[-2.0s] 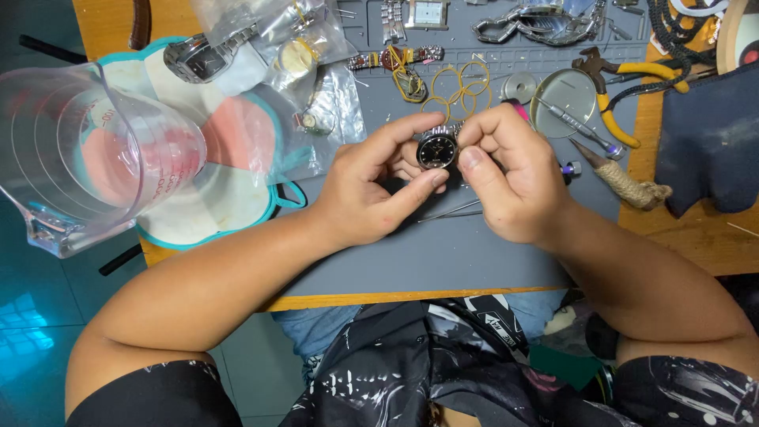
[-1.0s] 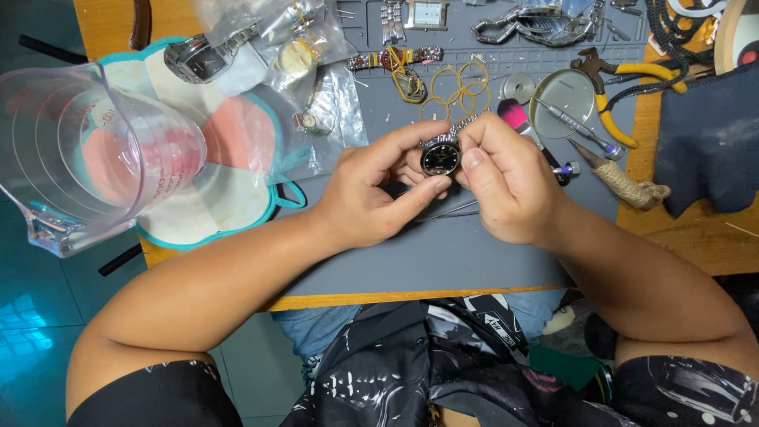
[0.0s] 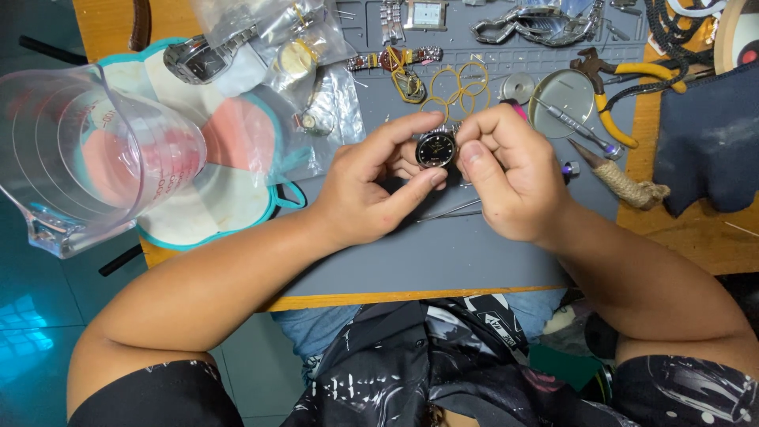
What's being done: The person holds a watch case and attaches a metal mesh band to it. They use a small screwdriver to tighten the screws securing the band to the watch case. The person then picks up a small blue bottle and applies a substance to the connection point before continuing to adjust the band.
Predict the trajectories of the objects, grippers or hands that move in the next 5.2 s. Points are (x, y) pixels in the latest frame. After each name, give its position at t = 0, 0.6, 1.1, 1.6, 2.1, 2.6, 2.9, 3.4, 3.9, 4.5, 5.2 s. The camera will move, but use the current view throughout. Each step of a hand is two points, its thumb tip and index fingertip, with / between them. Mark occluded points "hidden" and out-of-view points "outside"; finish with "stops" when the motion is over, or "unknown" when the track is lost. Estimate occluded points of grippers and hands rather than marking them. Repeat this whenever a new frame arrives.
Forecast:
right hand: (467, 141)/(456, 150) (466, 142)/(458, 159) (469, 145)/(461, 165) (465, 150)/(461, 155) (467, 145)/(462, 166) (469, 144)/(466, 173) (466, 146)/(461, 152) (466, 149)/(461, 163) stops

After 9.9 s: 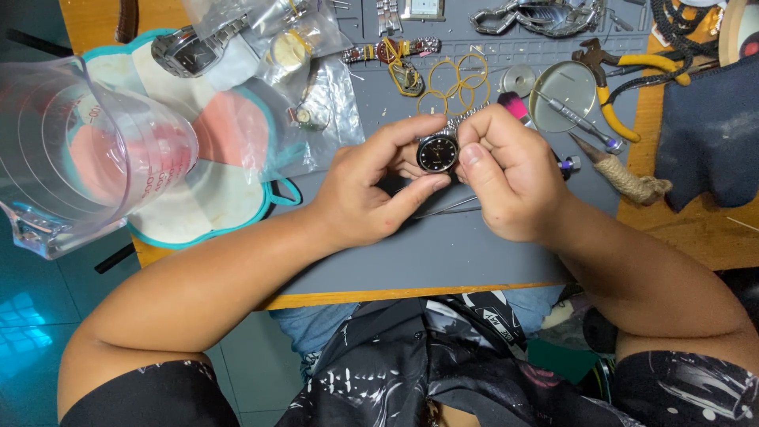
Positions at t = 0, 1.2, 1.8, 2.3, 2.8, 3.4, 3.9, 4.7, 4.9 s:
right hand: (468, 144)/(460, 159) (467, 144)/(461, 167) (467, 145)/(462, 162) (467, 144)/(460, 156) (467, 144)/(461, 167) (469, 145)/(464, 165) (471, 142)/(466, 169) stops

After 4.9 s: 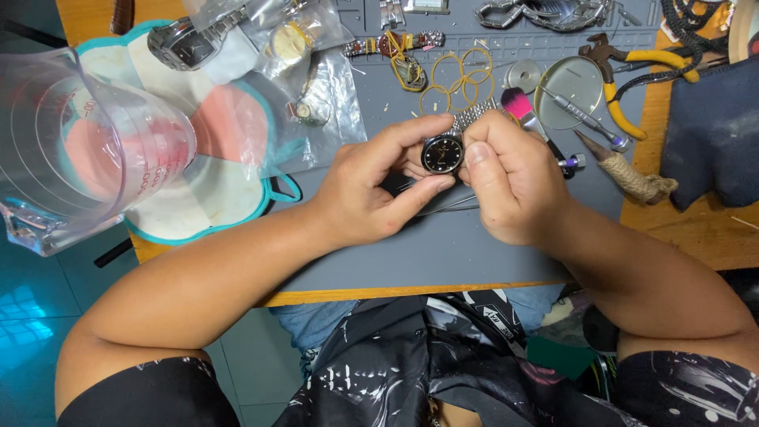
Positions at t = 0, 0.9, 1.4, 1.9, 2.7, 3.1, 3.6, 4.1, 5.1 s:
right hand: (476, 140)/(469, 170) (474, 139)/(465, 163) (471, 139)/(465, 152) (476, 136)/(470, 160) (472, 145)/(467, 160) (473, 142)/(467, 160) (476, 139)/(469, 166) (470, 142)/(466, 158) (467, 143)/(464, 146)

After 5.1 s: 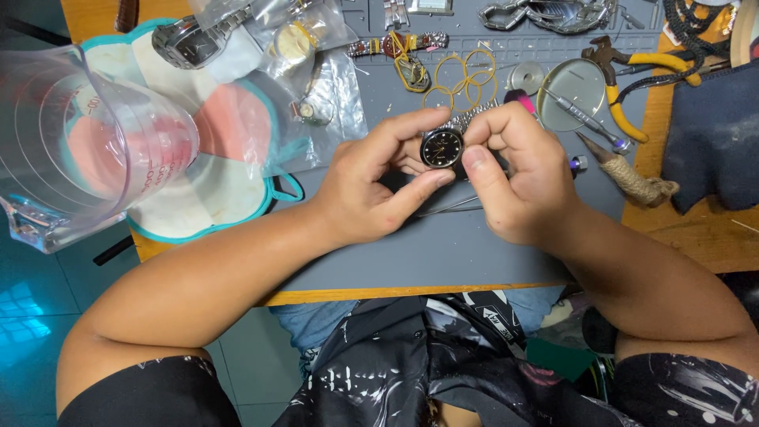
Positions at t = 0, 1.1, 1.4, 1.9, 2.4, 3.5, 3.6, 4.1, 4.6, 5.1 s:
right hand: (470, 143)/(467, 146) (478, 144)/(474, 165) (479, 143)/(475, 169) (475, 145)/(469, 164) (479, 145)/(476, 170) (476, 149)/(470, 161) (477, 146)/(471, 160) (478, 144)/(472, 163) (476, 141)/(470, 167) (477, 139)/(465, 160)

